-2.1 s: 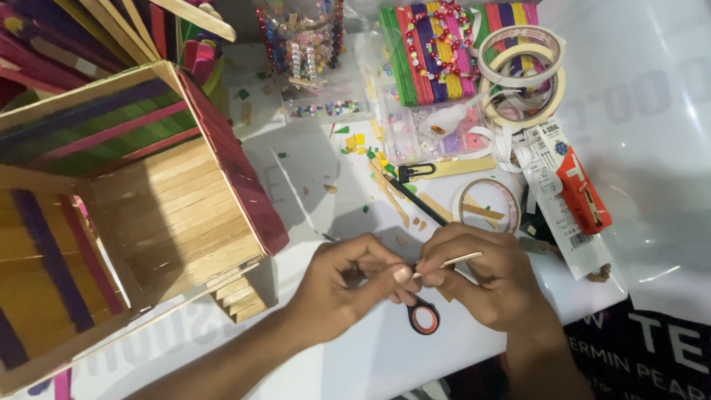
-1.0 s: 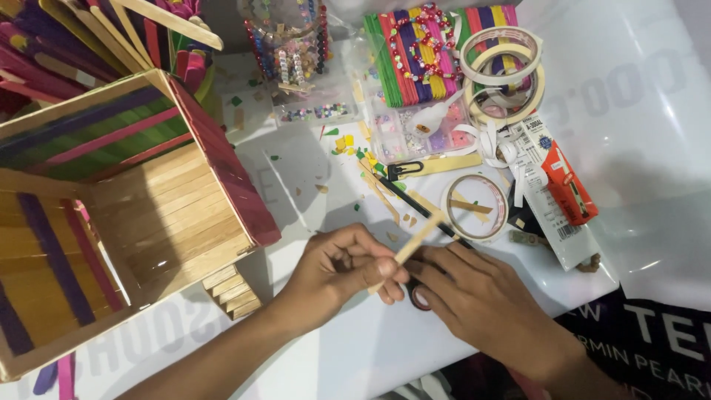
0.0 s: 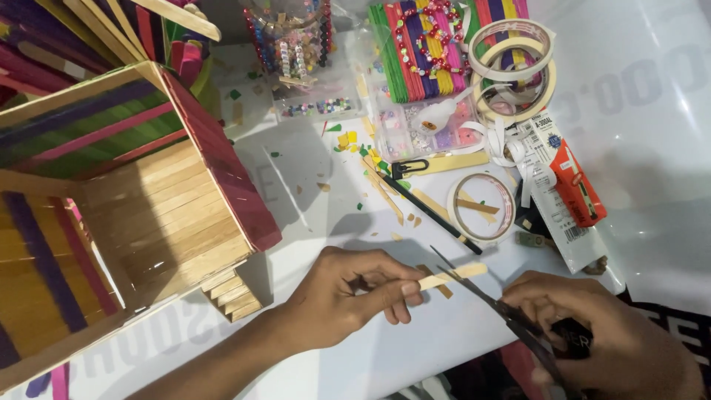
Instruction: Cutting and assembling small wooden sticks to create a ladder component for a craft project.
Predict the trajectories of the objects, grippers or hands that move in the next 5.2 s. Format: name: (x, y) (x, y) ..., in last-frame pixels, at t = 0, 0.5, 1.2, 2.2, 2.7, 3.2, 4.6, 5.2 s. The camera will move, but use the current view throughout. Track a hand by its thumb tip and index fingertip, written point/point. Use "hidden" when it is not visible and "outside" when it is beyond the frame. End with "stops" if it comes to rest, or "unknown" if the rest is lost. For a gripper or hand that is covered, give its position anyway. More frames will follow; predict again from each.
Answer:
black scissors with red-lined handles: (505, 312) (494, 312) (488, 313) (483, 311) (480, 309) (480, 306) (425, 264) (414, 253)
plain wooden craft stick pieces: (435, 280) (431, 278) (425, 286) (425, 284) (423, 281) (416, 280) (380, 232) (379, 227)
left hand: (411, 289)/(423, 284) (409, 287)/(423, 276) (399, 285)/(393, 283) (401, 289)/(367, 287) (401, 284)/(363, 284) (400, 282)/(360, 283) (375, 240)/(376, 228) (374, 235)/(371, 220)
right hand: (537, 367)/(494, 311) (520, 379)/(493, 323) (526, 375)/(488, 322) (523, 366)/(484, 304) (515, 361)/(477, 306) (500, 353)/(481, 317) (383, 225)/(386, 220) (442, 288)/(419, 233)

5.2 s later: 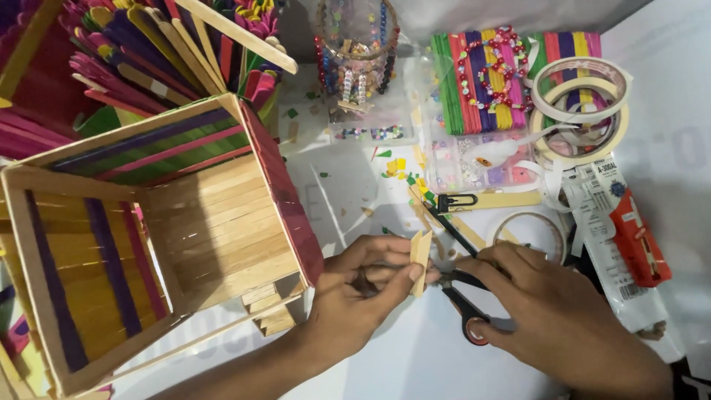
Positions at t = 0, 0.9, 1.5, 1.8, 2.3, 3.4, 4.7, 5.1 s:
black scissors with red-lined handles: (448, 287) (474, 224) (476, 216) (481, 211) (483, 224) (506, 220) (501, 290) (464, 287)
plain wooden craft stick pieces: (420, 262) (403, 255) (420, 261) (425, 257) (401, 273) (416, 266) (408, 261) (405, 264)
left hand: (415, 270)/(412, 253) (404, 258)/(394, 250) (415, 264)/(421, 254) (416, 267)/(427, 254) (408, 273)/(414, 249) (410, 274)/(422, 264) (395, 266)/(415, 244) (401, 267)/(421, 250)
right hand: (475, 328)/(456, 267) (452, 279)/(457, 227) (436, 262)/(460, 233) (442, 254)/(460, 231) (446, 276)/(453, 243) (454, 264)/(471, 239) outside/(494, 321) (476, 397)/(471, 323)

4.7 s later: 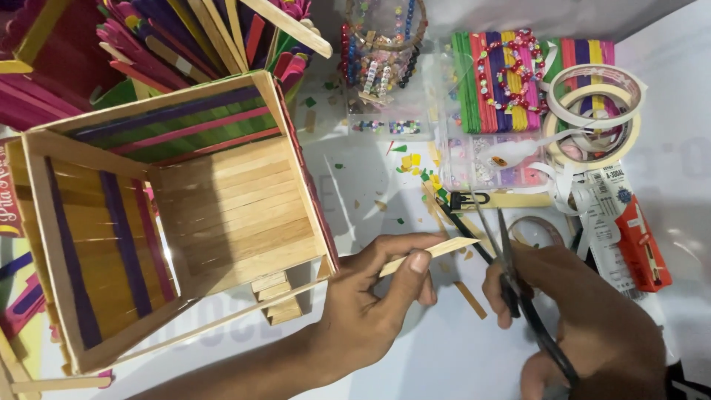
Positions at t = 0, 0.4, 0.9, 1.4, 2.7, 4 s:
black scissors with red-lined handles: (514, 289) (479, 284) (475, 287) (470, 282) stops
right hand: outside/(508, 320) (494, 392)/(485, 320) (477, 392)/(482, 316) (469, 379)/(474, 310) (462, 375)/(468, 305) (465, 374)/(474, 301)

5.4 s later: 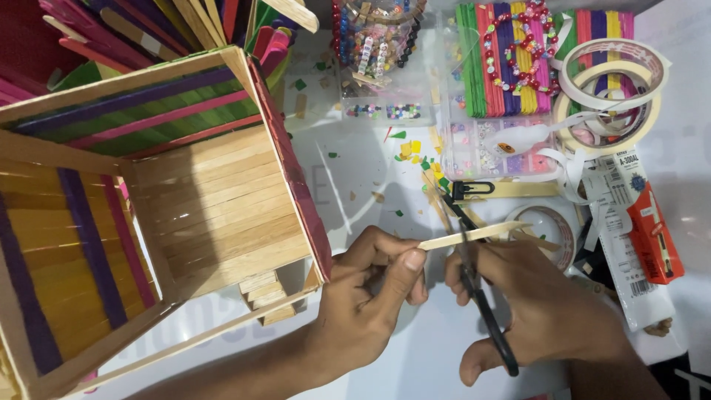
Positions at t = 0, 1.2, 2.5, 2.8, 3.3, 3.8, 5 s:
black scissors with red-lined handles: (472, 280) (453, 278) (450, 276) stops
left hand: (414, 259)/(416, 264) (430, 261)/(429, 270) stops
right hand: (463, 384)/(462, 298) (450, 384)/(449, 301) (438, 375)/(449, 293) (444, 381)/(449, 297) (452, 391)/(447, 301) (453, 393)/(444, 299) (448, 391)/(451, 305)

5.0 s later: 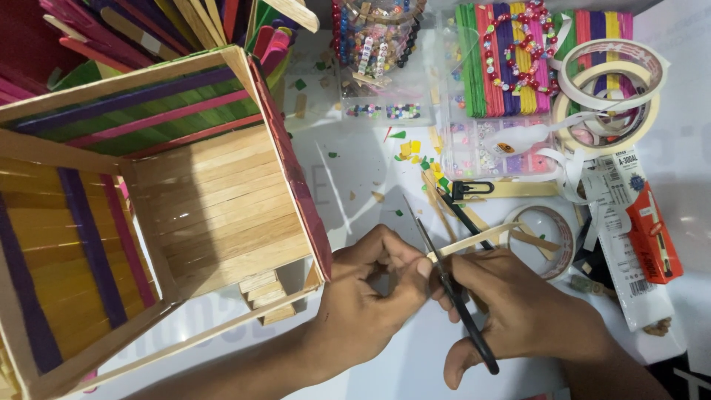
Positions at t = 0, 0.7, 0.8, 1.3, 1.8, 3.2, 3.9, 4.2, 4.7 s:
black scissors with red-lined handles: (447, 280) (481, 287) (454, 279) stops
plain wooden craft stick pieces: (471, 240) (468, 231) (467, 232) (475, 244) (464, 270) (452, 287) (446, 291) (450, 280) (458, 276)
left hand: (428, 262)/(418, 277) (412, 261)/(406, 269) (412, 260)/(407, 271) (423, 270)/(416, 279) (450, 282)/(451, 270) (446, 280)/(442, 280) (442, 279)/(435, 288) (445, 275)/(439, 280) (450, 280)/(445, 282)
right hand: (447, 391)/(450, 305) (490, 321)/(458, 241) (484, 326)/(441, 249) (486, 271)/(475, 247) (445, 283)/(449, 272) (462, 282)/(458, 280) (452, 283)/(453, 288) (458, 276)/(458, 274) (460, 279)/(464, 276)

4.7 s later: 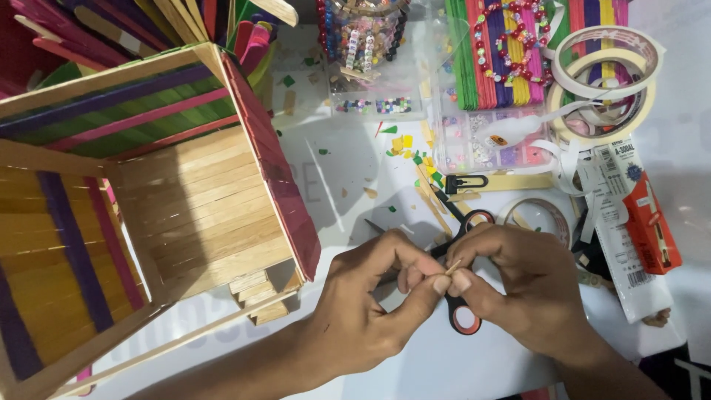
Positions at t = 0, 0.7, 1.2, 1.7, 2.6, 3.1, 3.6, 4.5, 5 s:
plain wooden craft stick pieces: (450, 272) (446, 287) (449, 289) (449, 261) (451, 261) (447, 252) stops
left hand: (441, 276)/(436, 278) (439, 279)/(433, 284) (440, 278)/(433, 282) (443, 275)/(434, 268) (440, 278)/(430, 277) (433, 262)/(427, 263) (431, 272)/(426, 274) (436, 273)/(430, 271) (434, 265)/(427, 269)
right hand: (452, 275)/(456, 272) (446, 276)/(451, 283) (447, 272)/(449, 275) (456, 258)/(459, 259) (456, 261)/(452, 266) (451, 255)/(450, 260) (447, 262)/(443, 271) stops

